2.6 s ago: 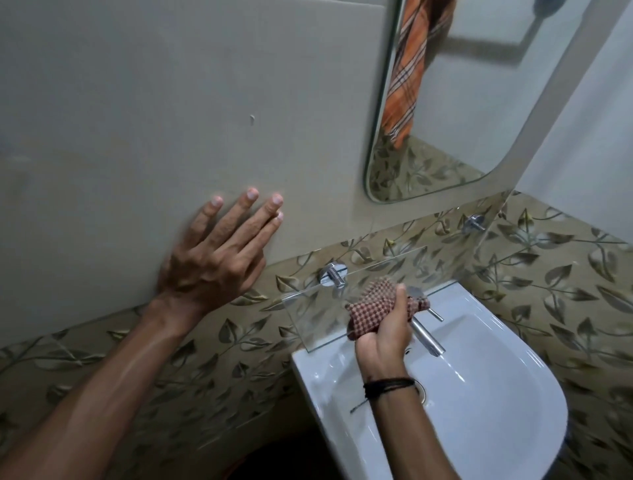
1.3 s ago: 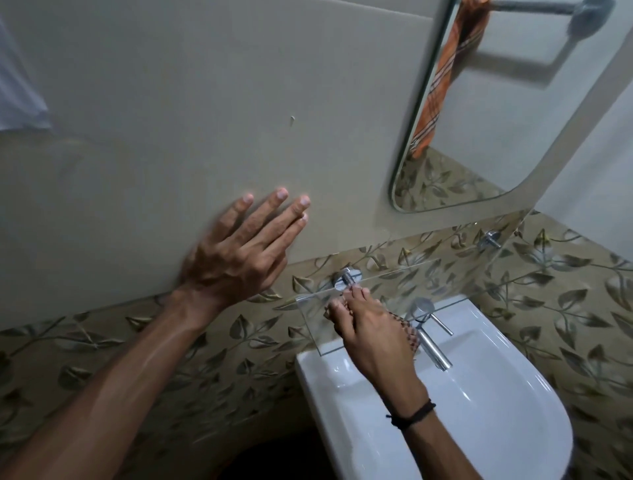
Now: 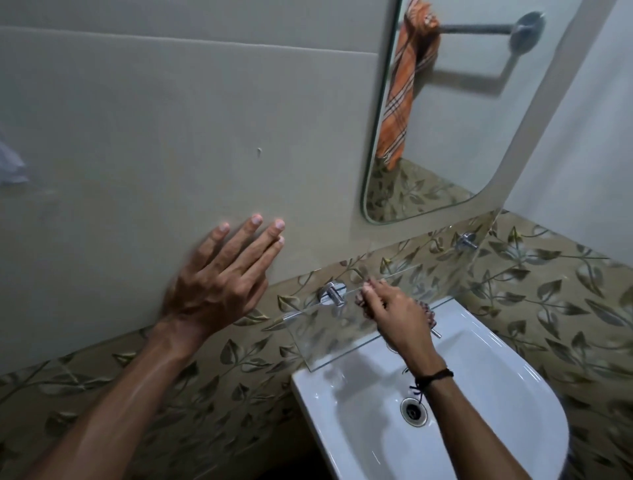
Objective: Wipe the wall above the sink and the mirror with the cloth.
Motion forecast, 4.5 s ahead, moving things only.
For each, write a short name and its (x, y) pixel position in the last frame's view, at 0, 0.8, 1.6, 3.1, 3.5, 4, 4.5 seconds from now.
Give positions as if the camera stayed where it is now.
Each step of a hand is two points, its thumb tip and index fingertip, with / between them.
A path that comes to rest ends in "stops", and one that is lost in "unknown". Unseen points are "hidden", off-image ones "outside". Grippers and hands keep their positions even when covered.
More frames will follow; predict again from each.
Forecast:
red checkered cloth: (396, 307) (348, 319) (390, 306) (413, 19) outside outside outside
left hand: (263, 265)/(280, 231) (261, 264)/(280, 231) (261, 271)/(282, 238) outside outside outside outside
right hand: (365, 289)/(366, 281) (360, 300)/(340, 319) (364, 313)/(373, 292) (388, 61)/(407, 7) outside outside outside

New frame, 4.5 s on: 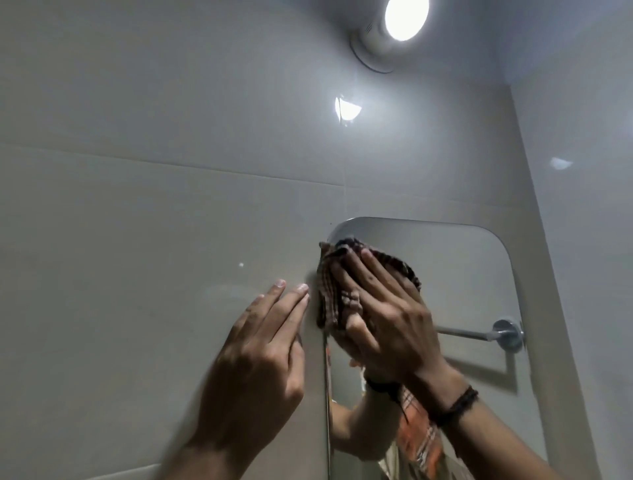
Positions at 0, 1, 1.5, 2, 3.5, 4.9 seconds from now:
red checkered cloth: (356, 277) (370, 256) (419, 268) (485, 262) (503, 281) (470, 295)
left hand: (288, 340)/(304, 292) (310, 259)/(326, 229) (324, 257)/(326, 237) (327, 253)/(327, 232) (323, 249)/(325, 226) (325, 249)/(328, 227)
right hand: (355, 306)/(339, 261) (363, 280)/(365, 241) (408, 283)/(423, 260) (482, 264)/(475, 279) (507, 279)/(503, 286) (466, 312)/(478, 289)

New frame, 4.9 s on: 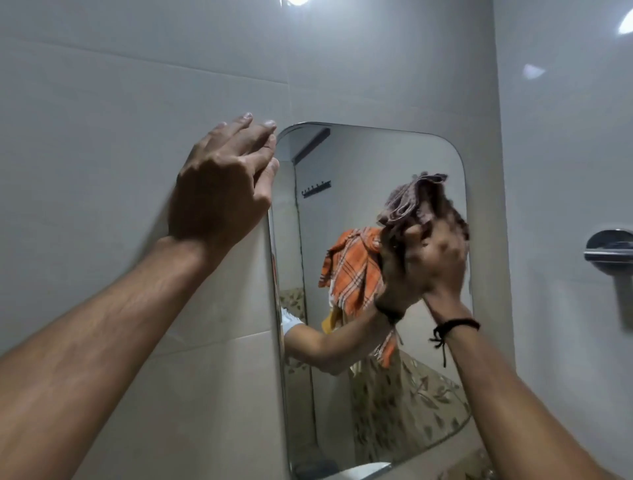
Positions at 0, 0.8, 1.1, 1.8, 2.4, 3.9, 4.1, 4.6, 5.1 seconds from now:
red checkered cloth: (420, 206) (308, 249) (425, 181) (297, 263) (464, 277) (295, 295) (303, 298) (461, 285) (313, 321)
left hand: (266, 157)/(270, 132) (265, 158)/(270, 134) (266, 157)/(270, 132) (265, 158)/(269, 134) (265, 158)/(268, 132) (269, 160)/(270, 136) (290, 220)/(294, 186) (267, 234)/(289, 198) (265, 235)/(288, 200)
right hand: (414, 222)/(430, 201) (290, 285)/(293, 237) (418, 193)/(434, 177) (274, 289)/(284, 247) (467, 275)/(470, 279) (267, 323)/(281, 277) (274, 322)/(285, 277) (455, 297)/(472, 277) (290, 346)/(302, 302)

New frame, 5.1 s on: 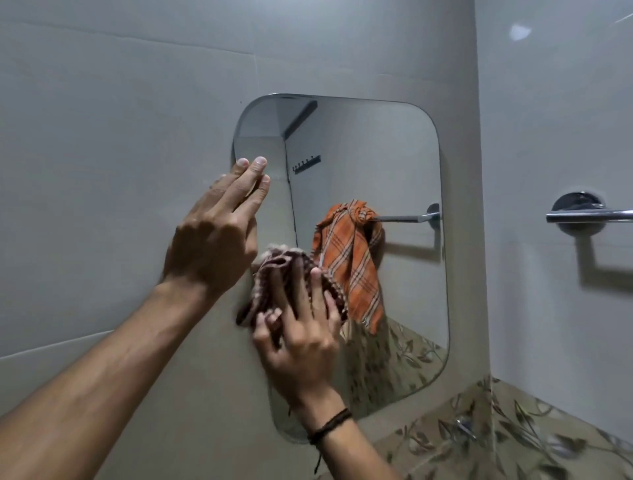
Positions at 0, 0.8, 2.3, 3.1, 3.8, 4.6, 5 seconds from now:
red checkered cloth: (289, 287) (389, 285) (371, 326) (298, 402) (287, 376) (415, 341) (331, 259)
right hand: (267, 310)/(278, 271) (388, 288)/(403, 283) (365, 349)/(375, 313) (274, 437)/(283, 394) (264, 408)/(270, 368) (410, 341)/(433, 331) (322, 286)/(332, 239)

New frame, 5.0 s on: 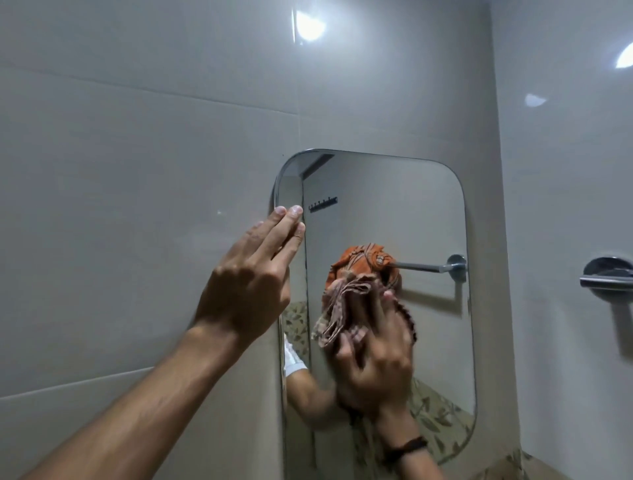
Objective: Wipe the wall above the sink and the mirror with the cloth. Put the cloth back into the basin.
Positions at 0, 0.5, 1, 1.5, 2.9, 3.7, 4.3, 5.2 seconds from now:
red checkered cloth: (358, 309) (341, 368) (412, 221) (359, 166) (449, 313) (350, 464) outside outside
left hand: (271, 254)/(297, 220) (271, 254)/(296, 220) (274, 257)/(295, 222) (271, 257)/(290, 223) (272, 254)/(288, 220) (270, 254)/(288, 221) (287, 251)/(292, 218) outside
right hand: (347, 336)/(360, 288) (320, 396)/(333, 356) (401, 239)/(430, 214) (341, 180)/(349, 151) (449, 317)/(458, 317) (381, 477)/(359, 464) outside outside

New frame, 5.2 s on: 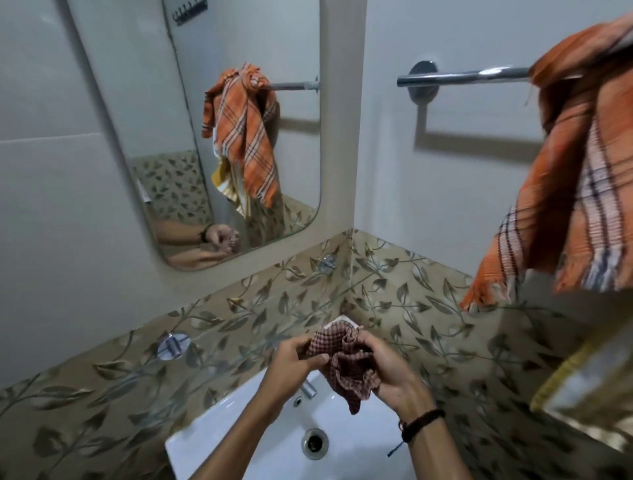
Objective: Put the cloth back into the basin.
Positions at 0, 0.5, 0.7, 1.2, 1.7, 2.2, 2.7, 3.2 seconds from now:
red checkered cloth: (343, 360) (402, 423) (404, 472) outside outside outside outside outside
left hand: (325, 358)/(329, 346) (378, 395)/(389, 396) (407, 449)/(417, 446) outside outside outside outside outside
right hand: (350, 334)/(332, 341) (393, 420)/(395, 400) (436, 477)/(427, 452) outside outside outside outside outside

